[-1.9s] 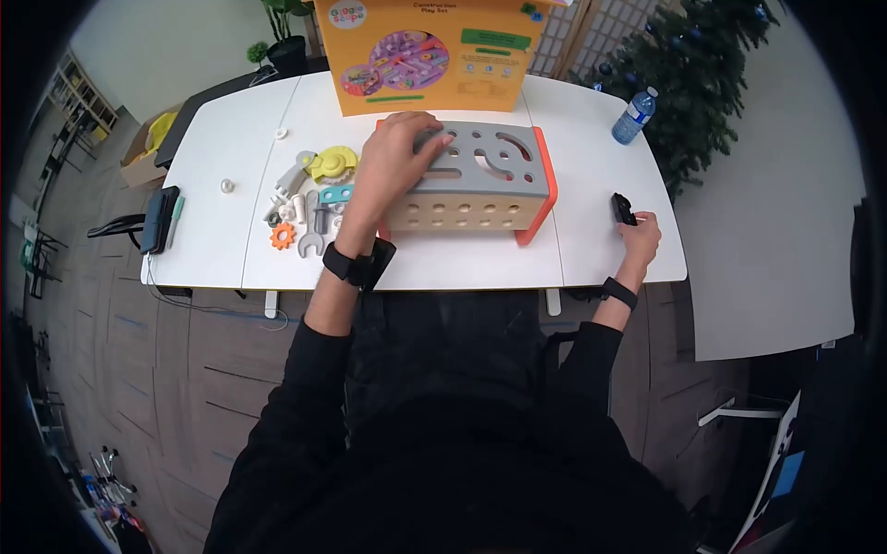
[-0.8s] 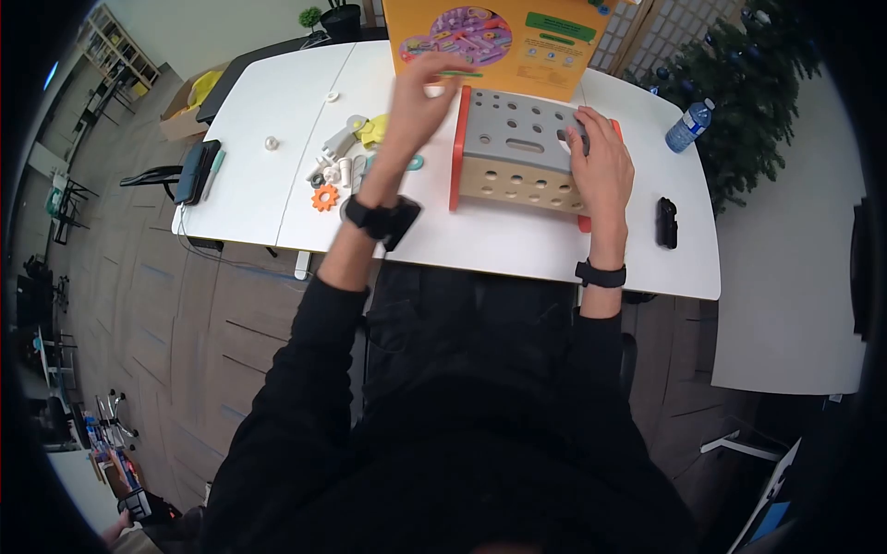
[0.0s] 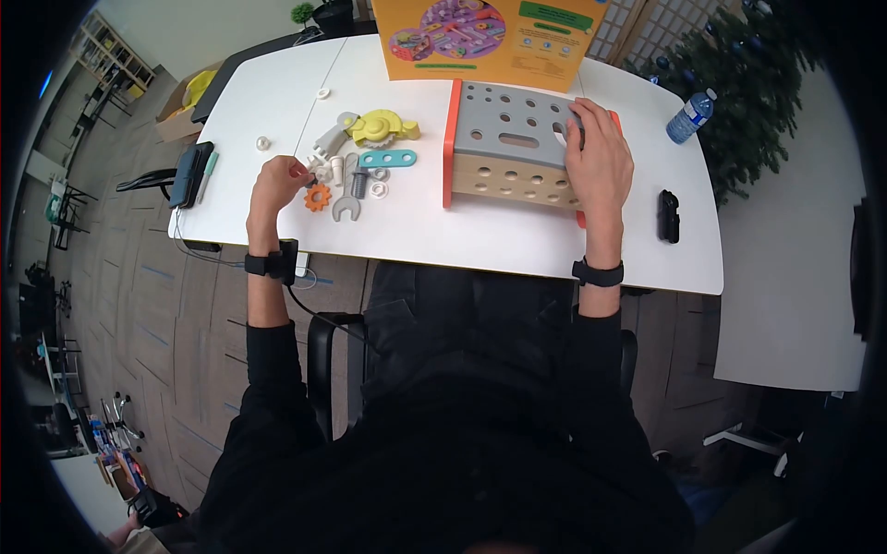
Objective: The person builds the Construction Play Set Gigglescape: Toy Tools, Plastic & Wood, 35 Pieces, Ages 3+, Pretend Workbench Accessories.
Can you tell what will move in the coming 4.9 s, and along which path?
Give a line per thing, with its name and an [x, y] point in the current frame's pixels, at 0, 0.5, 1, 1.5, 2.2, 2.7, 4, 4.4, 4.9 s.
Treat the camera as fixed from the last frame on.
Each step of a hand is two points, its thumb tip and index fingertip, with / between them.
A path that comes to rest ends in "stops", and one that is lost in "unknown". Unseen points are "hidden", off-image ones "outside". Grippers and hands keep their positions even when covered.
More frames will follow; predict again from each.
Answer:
orange toy gear: [317, 198] [317, 198] [317, 198] [317, 198] [317, 198] [320, 196] [463, 198] [491, 223] [373, 213]
gray toy bolt: [359, 184] [359, 184] [359, 183] [320, 159] [361, 185] stops
white toy nut: hidden hidden hidden hidden hidden [323, 173] [323, 173] [300, 164] [351, 198]
left hand: [307, 174]/[301, 172] [325, 168]/[325, 157] [359, 170]/[362, 159] [314, 149]/[316, 141] [356, 168]/[352, 159] [322, 201]/[301, 191] [441, 196]/[448, 172] [301, 157]/[298, 151] [371, 212]/[374, 197]
right hand: [575, 119]/[579, 105] [577, 120]/[579, 105] [576, 121]/[580, 105] [577, 121]/[579, 105] [578, 122]/[580, 106] [579, 122]/[580, 106] [469, 190]/[461, 166] [496, 217]/[490, 200] [404, 232]/[399, 207]

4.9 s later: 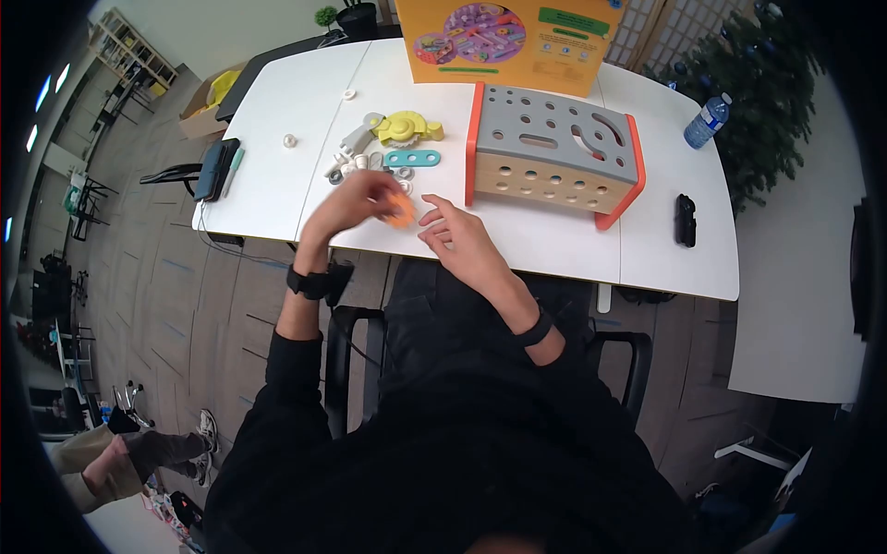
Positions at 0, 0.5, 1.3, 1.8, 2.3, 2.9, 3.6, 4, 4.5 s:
orange toy gear: [398, 209] [345, 203] stops
white toy nut: [376, 195] [440, 239] [474, 231] [496, 227] [515, 199] [541, 159] hidden hidden hidden
short white toy bolt: [346, 168] [346, 168] [346, 169] [353, 155] hidden hidden [466, 144] [465, 143] hidden
left hand: [396, 209]/[398, 195] [343, 193]/[333, 189] [346, 171]/[337, 166] [355, 158]/[350, 148] [476, 197]/[474, 179] [490, 119]/[472, 144] [471, 143]/[461, 140] [474, 145]/[476, 131] [484, 148]/[483, 142]
right hand: [427, 229]/[423, 205] [433, 242]/[427, 231] [432, 230]/[428, 219] [491, 232]/[494, 216] [526, 246]/[547, 202] [538, 165]/[535, 144] [510, 147]/[510, 141] [506, 146]/[513, 125] [502, 143]/[507, 134]

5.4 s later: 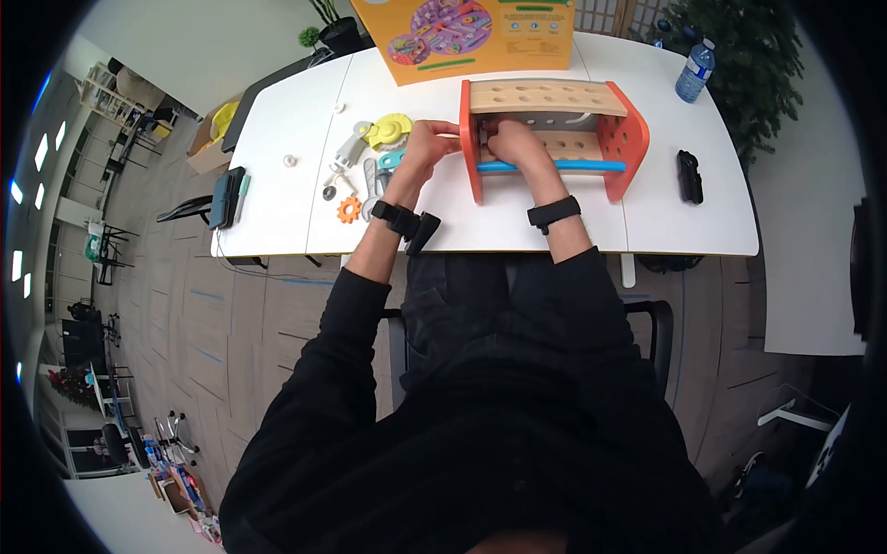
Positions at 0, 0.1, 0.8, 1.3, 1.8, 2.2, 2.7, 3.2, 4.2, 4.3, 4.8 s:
wooden toy workbench with red ends: [550, 132] [550, 132] [550, 132] [556, 128] [554, 130] [545, 120] [542, 122] [536, 122] [524, 126] stops
left hand: [460, 134]/[466, 131] [457, 127]/[462, 125] [464, 133]/[464, 126] [471, 103]/[465, 124] [478, 157]/[460, 93] [464, 138]/[458, 86] [463, 147]/[457, 93] [464, 150]/[455, 98] [342, 175]/[331, 185] [346, 172]/[334, 183] [348, 176]/[334, 174]
right hand: [495, 137]/[489, 127] [481, 133]/[479, 124] [491, 142]/[487, 129] [634, 84]/[632, 91] [635, 153]/[632, 107] [610, 178]/[623, 125] [606, 172]/[619, 129] [628, 104]/[623, 78] [582, 76]/[586, 68] stops

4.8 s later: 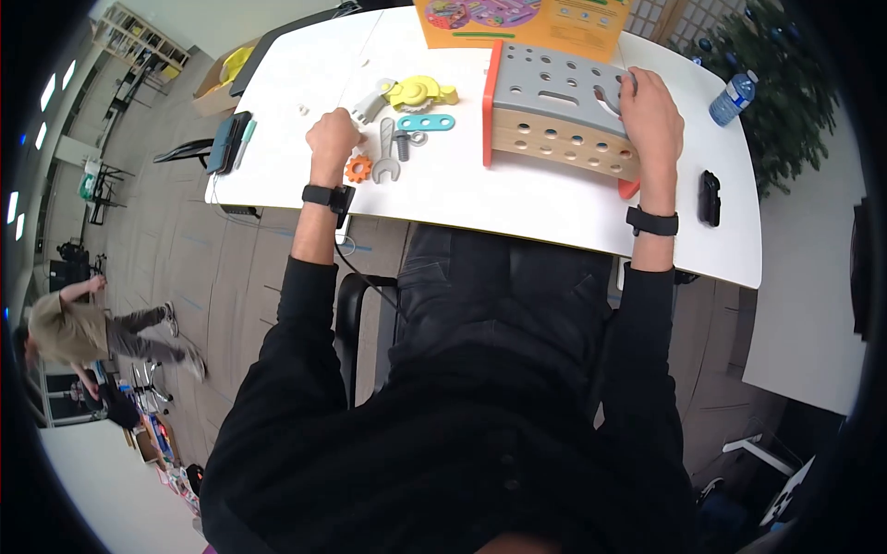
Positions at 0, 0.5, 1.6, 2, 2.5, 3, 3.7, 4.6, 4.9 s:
left hand: [362, 133]/[347, 129] [373, 119]/[364, 124] [370, 139]/[357, 133] [362, 115]/[357, 112] [358, 147]/[348, 142] [331, 129]/[327, 121] [370, 135]/[359, 127] [362, 176]/[342, 159] [364, 172]/[345, 155]

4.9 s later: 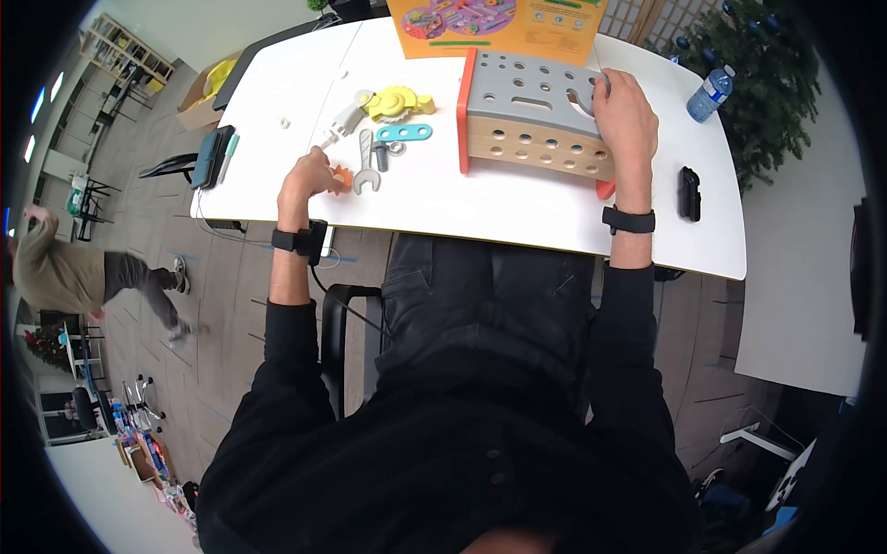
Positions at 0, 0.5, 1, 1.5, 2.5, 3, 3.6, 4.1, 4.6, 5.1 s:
wooden toy workbench with red ends: [535, 116] [535, 116] [535, 116] [535, 116] [555, 113] [554, 115] stops
orange toy gear: [341, 179] [474, 140] [533, 165] [523, 157] [525, 137] stops
white toy bolt: hidden [445, 143] [481, 159] [514, 175] [522, 157] stops
left hand: [345, 183]/[325, 168] [472, 155]/[460, 121] [520, 147]/[536, 115] [504, 186]/[521, 168] [527, 162]/[532, 145] [473, 125]/[468, 128] [351, 167]/[342, 181] [344, 171]/[344, 182] [318, 150]/[309, 161] [328, 150]/[312, 143]
right hand: [604, 79]/[609, 71] [536, 105]/[541, 94] [537, 156]/[538, 149] [540, 157]/[534, 139] [556, 68]/[580, 63] [561, 66]/[581, 60] stops

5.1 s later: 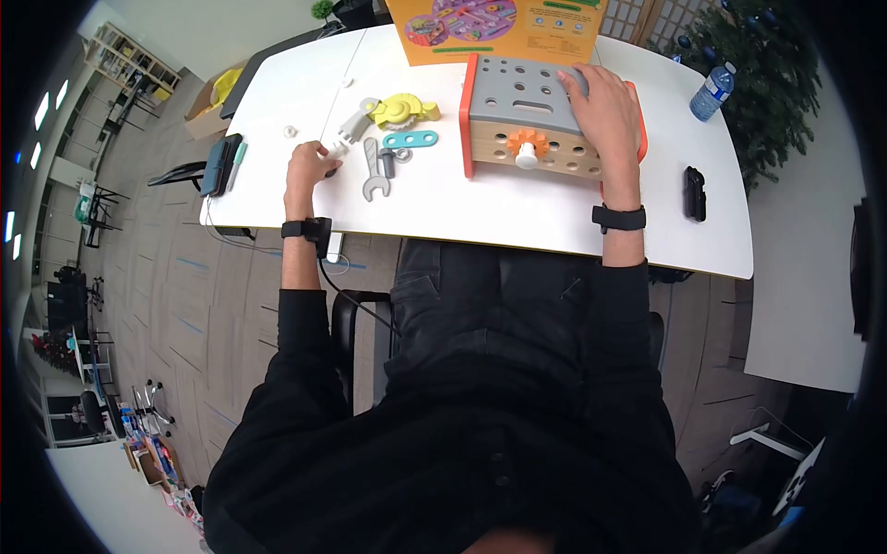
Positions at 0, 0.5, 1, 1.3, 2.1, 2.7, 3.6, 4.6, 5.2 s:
wooden toy workbench with red ends: [550, 118] [551, 117] [549, 119] [549, 119] [549, 118] [549, 118] [549, 123] [546, 130] [541, 135]
orange toy gear: [527, 141] [527, 141] [527, 141] [527, 141] [527, 141] [527, 141] [527, 141] [542, 82] [544, 84]
gray toy bolt: [387, 163] [387, 163] [387, 163] [387, 163] [387, 163] [388, 128] [611, 116] [608, 101] [590, 98]
white toy bolt: [527, 157] [527, 157] [527, 157] [527, 157] [527, 157] [527, 157] [527, 157] [544, 67] [547, 72]
dark gray toy nut: [331, 170] [357, 176] [351, 182] [336, 176] hidden hidden hidden hidden hidden
thin white toy nail: [335, 151] [352, 157] stops
left hand: [336, 157]/[320, 151] [355, 158]/[343, 163] [361, 174]/[337, 156] [336, 175]/[331, 155] [390, 149]/[365, 145] [394, 131]/[390, 118] [476, 186]/[444, 172] [470, 87]/[453, 96] [502, 137]/[518, 116]
right hand: [564, 70]/[580, 67] [564, 70]/[579, 64] [565, 71]/[580, 65] [566, 71]/[581, 65] [565, 70]/[581, 64] [564, 68]/[581, 64] [618, 104]/[621, 89] [617, 84]/[612, 76] [591, 93]/[579, 79]

